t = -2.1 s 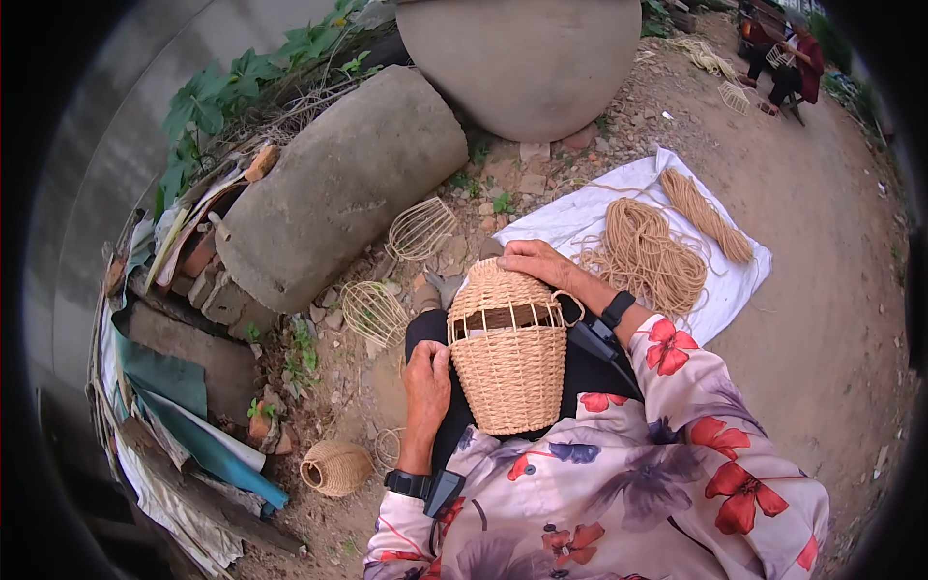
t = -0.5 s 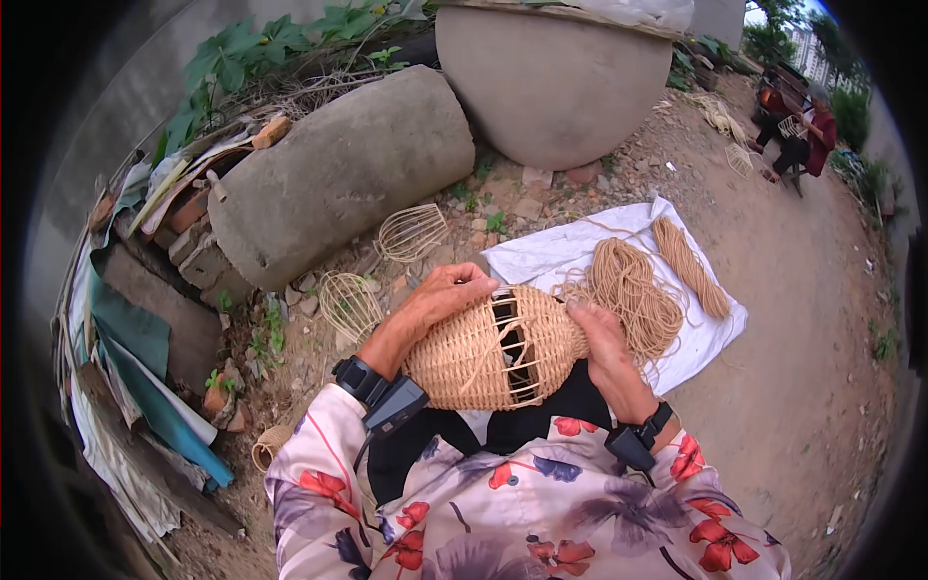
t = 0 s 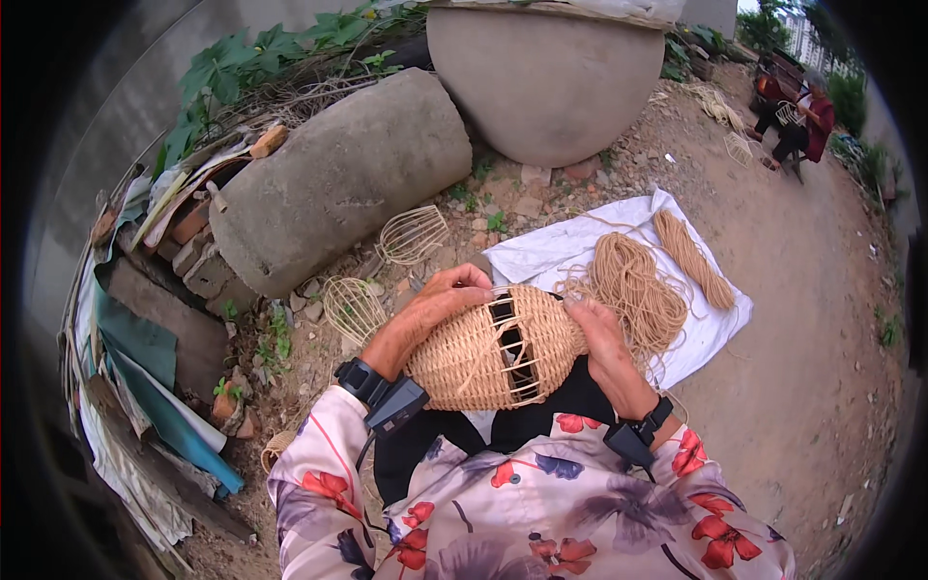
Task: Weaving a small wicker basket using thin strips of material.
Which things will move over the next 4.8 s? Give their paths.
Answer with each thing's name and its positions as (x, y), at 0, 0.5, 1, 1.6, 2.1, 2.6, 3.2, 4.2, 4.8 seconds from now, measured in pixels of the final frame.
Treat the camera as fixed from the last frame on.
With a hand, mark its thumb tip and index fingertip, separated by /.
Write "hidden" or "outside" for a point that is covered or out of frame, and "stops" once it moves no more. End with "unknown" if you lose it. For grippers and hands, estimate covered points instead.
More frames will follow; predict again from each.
vase-shaped wicker basket with an open band: (493, 348) (494, 350) (493, 351) (499, 351) (473, 344) (481, 343) (490, 362) stops
left hand: (490, 297)/(487, 295) (490, 304)/(486, 298) (490, 304)/(485, 297) (434, 306)/(430, 297) (381, 323)/(385, 314) (415, 337)/(408, 317) (475, 459)/(473, 435) (471, 351)/(466, 345) (465, 329)/(466, 323)
right hand: (570, 304)/(563, 311) (569, 307)/(569, 320) (568, 304)/(571, 321) (577, 314)/(563, 320) (558, 359)/(557, 350) (566, 366)/(557, 344) (509, 273)/(507, 282) (508, 342)/(507, 335) (504, 355)/(509, 349)

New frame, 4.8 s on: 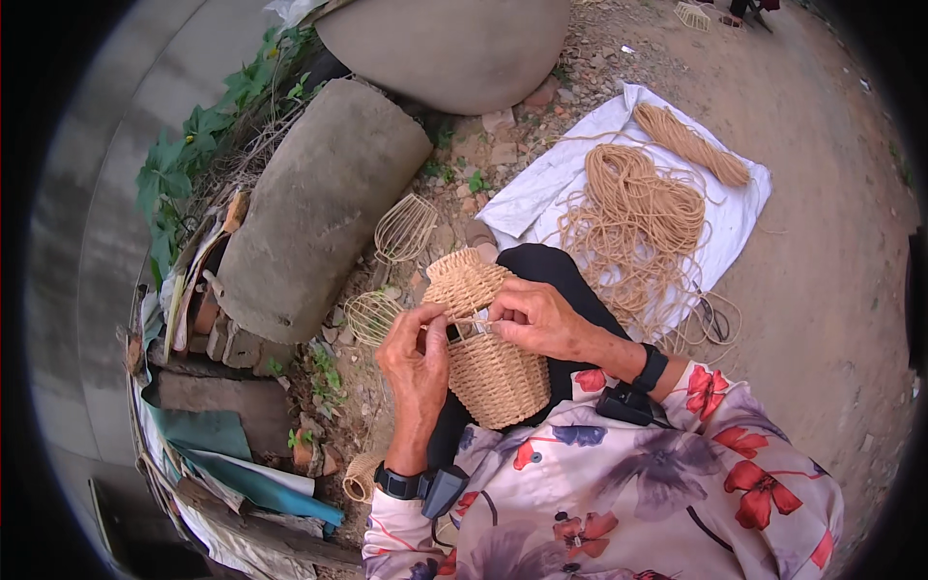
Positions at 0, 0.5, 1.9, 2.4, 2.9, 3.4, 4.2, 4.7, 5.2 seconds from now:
left hand: (446, 322)/(445, 315) (450, 333)/(448, 320) (455, 346)/(448, 332) (446, 337)/(447, 316) (468, 339)/(469, 328) (471, 337)/(466, 324) (465, 338)/(465, 329) (467, 333)/(472, 330) (450, 329)/(456, 341)
right hand: (497, 331)/(502, 322) (490, 327)/(494, 319) (489, 342)/(486, 330) (471, 342)/(476, 333) (490, 339)/(493, 331) (492, 323)/(497, 319) (493, 324)/(483, 319) (522, 314)/(508, 314) (545, 263)/(537, 260)

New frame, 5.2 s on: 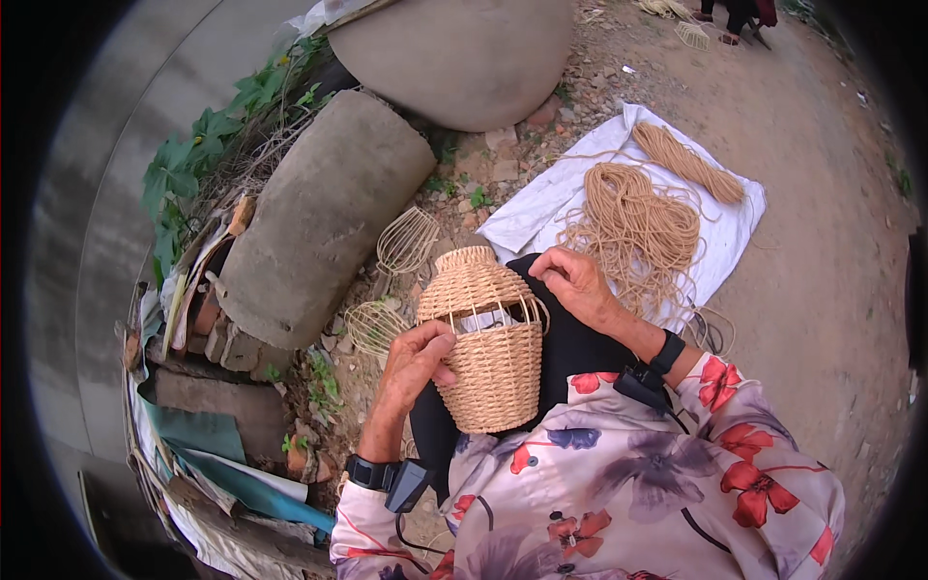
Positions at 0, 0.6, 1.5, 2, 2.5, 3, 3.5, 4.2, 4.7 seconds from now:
vase-shaped wicker basket with an open band: (483, 341) (465, 314) (484, 327) (487, 332) (492, 339) (495, 337) (475, 348) (466, 349) (479, 344)
left hand: (453, 333)/(458, 346) (421, 356)/(427, 362) (460, 352)/(453, 339) (463, 361)/(456, 336) (441, 387)/(434, 362) (439, 393)/(429, 370) (466, 404)/(461, 388) (477, 366)/(473, 353) (434, 386)/(432, 389)
right hand: (545, 273)/(537, 271) (508, 247)/(481, 262) (500, 236)/(501, 236) (476, 237)/(484, 246) (478, 257)/(479, 267) (494, 254)/(495, 249) (460, 361)/(454, 350) (514, 352)/(512, 343) (525, 339)/(520, 330)

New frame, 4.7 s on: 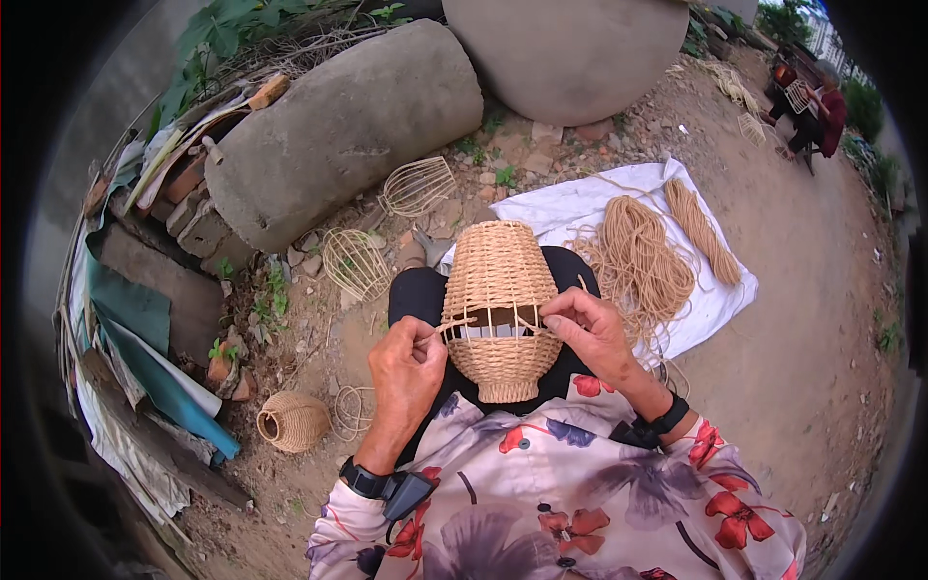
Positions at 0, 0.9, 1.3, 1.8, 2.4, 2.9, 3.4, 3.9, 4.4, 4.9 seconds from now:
left hand: (433, 337)/(430, 340) (471, 345)/(464, 328) (474, 355)/(473, 335) (502, 319)/(506, 309) (512, 330)/(517, 314) (516, 327)/(514, 316) (513, 319)/(513, 308) (516, 328)/(519, 307) (500, 325)/(502, 308) (494, 317)/(495, 308)
right hand: (551, 322)/(546, 312) (517, 311)/(523, 306) (553, 308)/(565, 312) (552, 324)/(557, 330) (554, 309)/(562, 312) (533, 305)/(537, 315) (527, 309)/(530, 314) (533, 324)/(538, 324) stops

